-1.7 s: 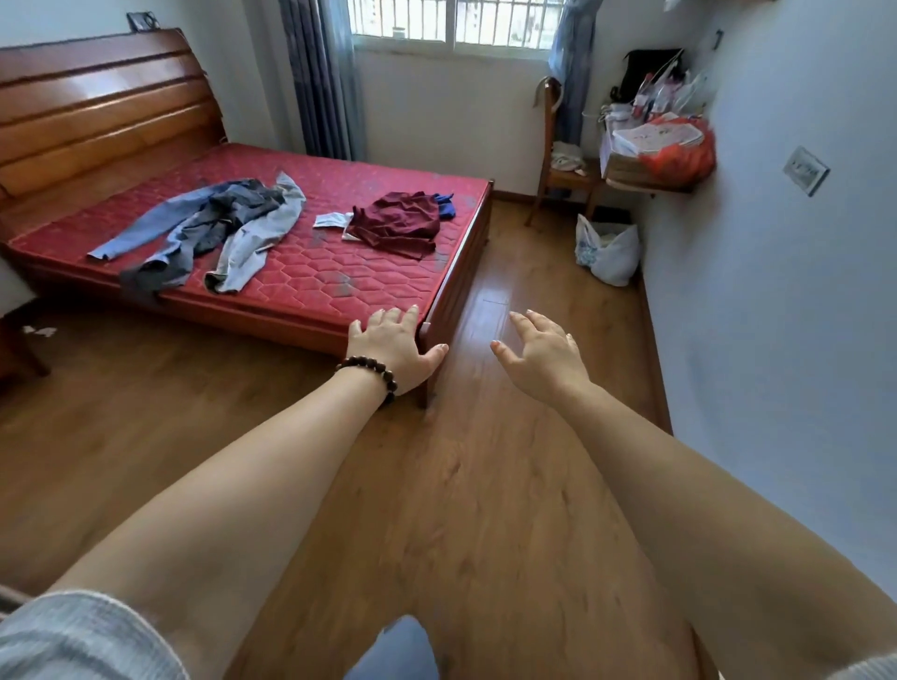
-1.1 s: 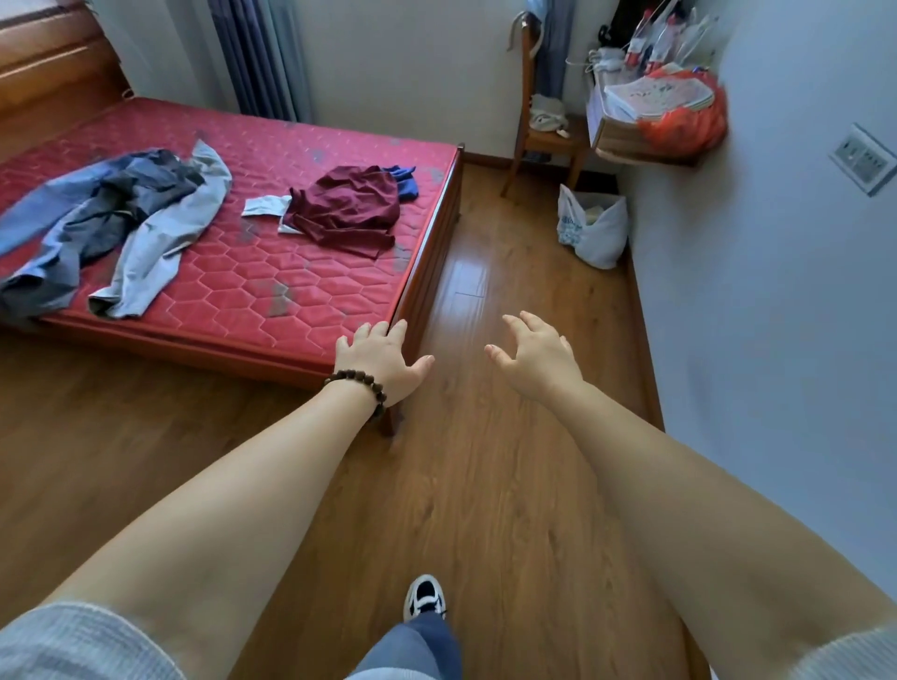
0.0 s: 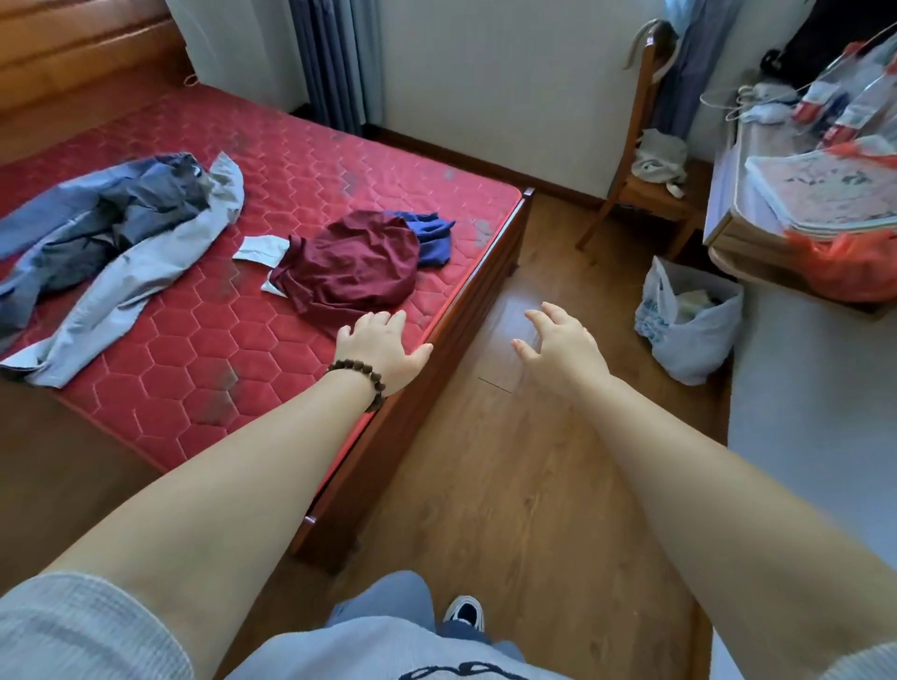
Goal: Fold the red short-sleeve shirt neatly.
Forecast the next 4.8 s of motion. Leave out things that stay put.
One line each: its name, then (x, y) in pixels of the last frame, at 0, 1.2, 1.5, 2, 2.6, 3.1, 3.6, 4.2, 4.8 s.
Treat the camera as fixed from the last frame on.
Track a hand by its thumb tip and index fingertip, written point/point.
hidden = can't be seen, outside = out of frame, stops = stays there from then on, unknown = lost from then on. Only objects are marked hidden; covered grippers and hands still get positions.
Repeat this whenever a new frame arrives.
dark red short-sleeve shirt: (350, 266) (350, 266) (350, 266) (350, 266) (350, 266) (367, 284) (340, 210) (321, 13) outside
left hand: (427, 342)/(400, 309) (341, 197)/(316, 203) (330, 192)/(304, 203) (335, 188)/(311, 203) (318, 239)/(292, 247) (298, 279)/(292, 286) (266, 191)/(260, 192) outside outside
right hand: (516, 338)/(530, 309) (392, 174)/(387, 164) (376, 170)/(366, 163) (366, 164)/(354, 161) (334, 212)/(324, 209) (304, 247)/(294, 243) (298, 146)/(296, 147) outside outside

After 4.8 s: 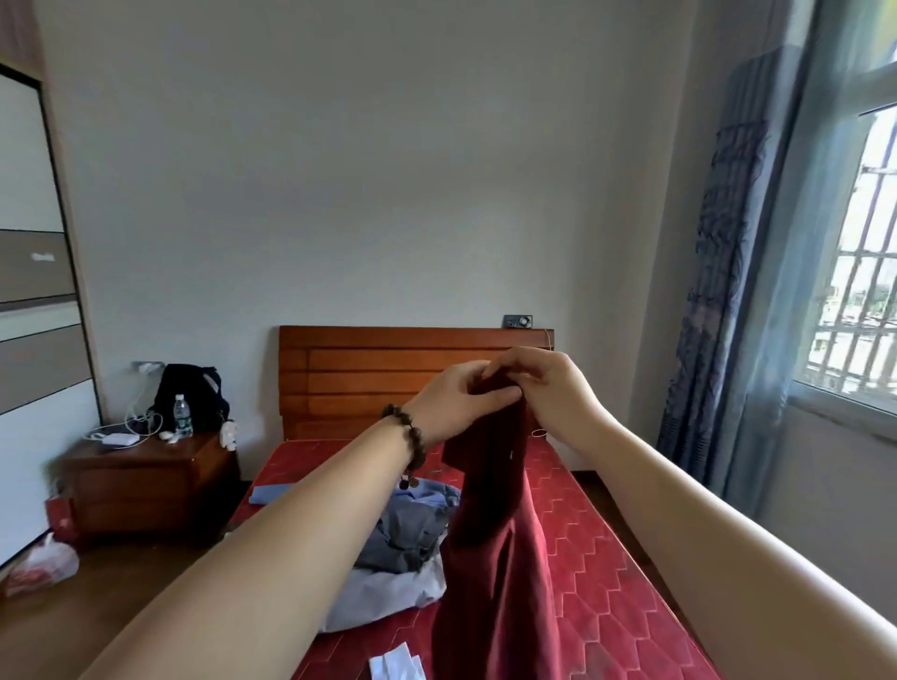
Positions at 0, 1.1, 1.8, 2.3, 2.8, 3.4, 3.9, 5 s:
dark red short-sleeve shirt: (498, 575) (436, 573) (447, 590) (447, 579) (453, 596) (470, 589) (482, 559) (384, 623)
left hand: (519, 393)/(522, 386) (435, 337)/(393, 363) (386, 362)/(390, 359) (466, 357)/(453, 373) (484, 387)/(478, 375) (466, 398)/(457, 395) (440, 437)/(423, 451) (352, 535)/(324, 546)
right hand: (510, 381)/(489, 378) (517, 446)/(495, 370) (527, 357)/(514, 349) (476, 364)/(481, 367) (498, 383)/(464, 383) (470, 379)/(493, 366) (514, 357)/(511, 343) (463, 402)/(448, 395)

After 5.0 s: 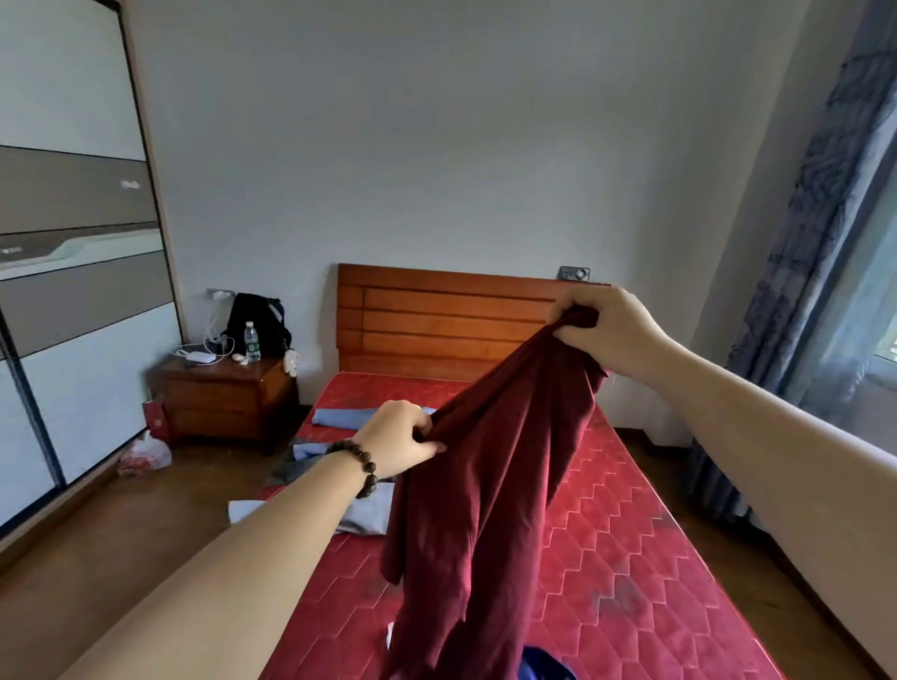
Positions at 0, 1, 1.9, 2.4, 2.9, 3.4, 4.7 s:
dark red short-sleeve shirt: (484, 512) outside outside outside outside outside outside
left hand: (443, 445)/(419, 451) (303, 549)/(281, 581) outside outside (172, 635)/(171, 630) (250, 618)/(244, 596) (275, 606)/(280, 601)
right hand: (562, 334)/(552, 325) (632, 441)/(603, 415) (329, 600)/(317, 581) (317, 586)/(313, 573) (330, 551)/(327, 546) (302, 588)/(297, 574) (307, 594)/(304, 584)

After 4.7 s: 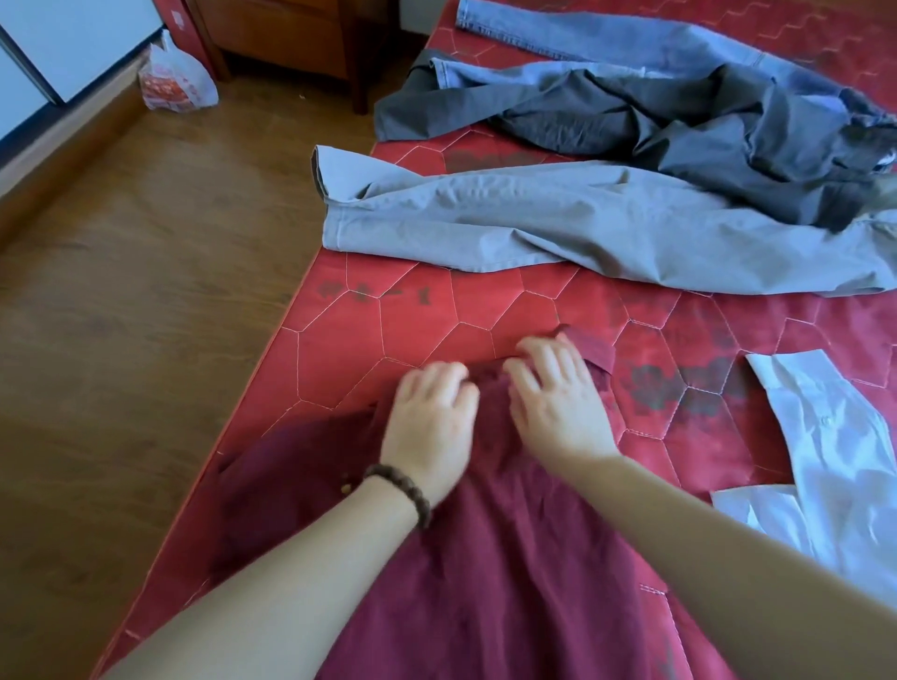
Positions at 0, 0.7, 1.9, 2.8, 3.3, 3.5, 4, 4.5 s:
dark red short-sleeve shirt: (498, 589) (505, 642) outside outside outside outside (455, 677) outside
left hand: (459, 406)/(465, 395) (483, 493)/(484, 443) outside (293, 653)/(296, 565) (273, 603)/(210, 544) (298, 581)/(246, 588) (261, 562)/(210, 517) (340, 594)/(356, 541)
right hand: (523, 391)/(514, 367) (517, 478)/(517, 435) outside (331, 537)/(318, 471) (343, 473)/(321, 448) (328, 497)/(328, 462) (320, 463)/(321, 404) (345, 495)/(347, 479)

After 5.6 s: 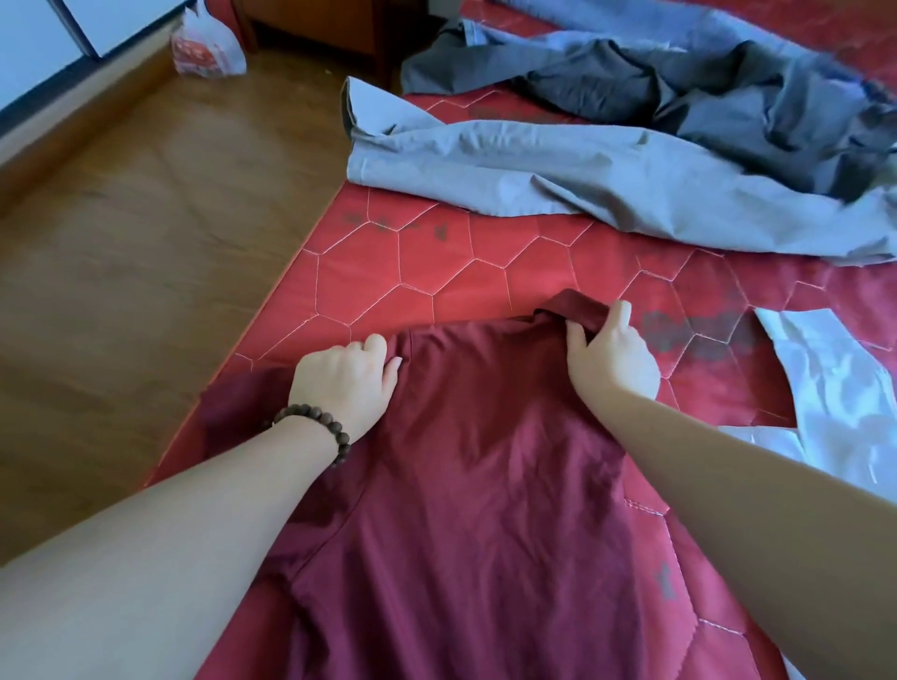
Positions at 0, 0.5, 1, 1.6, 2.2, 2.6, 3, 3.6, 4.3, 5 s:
dark red short-sleeve shirt: (469, 575) (480, 508) (485, 513) (485, 577) (483, 625) (484, 661) outside outside (474, 533) (467, 528)
left hand: (383, 371)/(362, 378) (404, 291)/(380, 280) (461, 345)/(447, 297) (418, 505)/(401, 440) outside/(423, 653) outside outside outside (305, 461)/(271, 412) (346, 460)/(248, 410)
right hand: (579, 319)/(608, 320) (582, 268)/(623, 233) (565, 323)/(583, 290) (586, 511)/(597, 457) outside/(533, 658) outside outside outside (318, 457)/(310, 403) (303, 364)/(296, 332)

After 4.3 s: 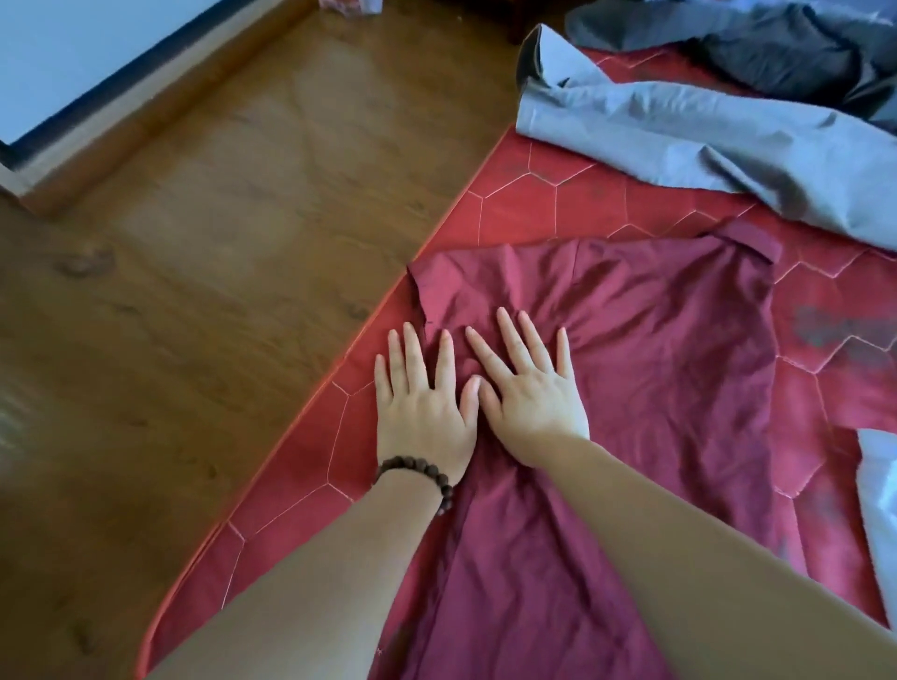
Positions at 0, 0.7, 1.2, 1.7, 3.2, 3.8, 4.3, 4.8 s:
dark red short-sleeve shirt: (617, 470) (612, 469) (627, 502) (616, 503) (605, 501) (609, 549) (617, 637) (615, 659)
left hand: (470, 377)/(439, 331) (503, 384)/(425, 325) (473, 424)/(502, 391) (487, 426)/(532, 397) (582, 441)/(576, 377) outside/(545, 603) outside outside
right hand: (478, 377)/(471, 330) (467, 295)/(461, 266) (639, 384)/(601, 368) (603, 336)/(630, 342) (645, 361)/(661, 323) (642, 668)/(672, 605) outside outside

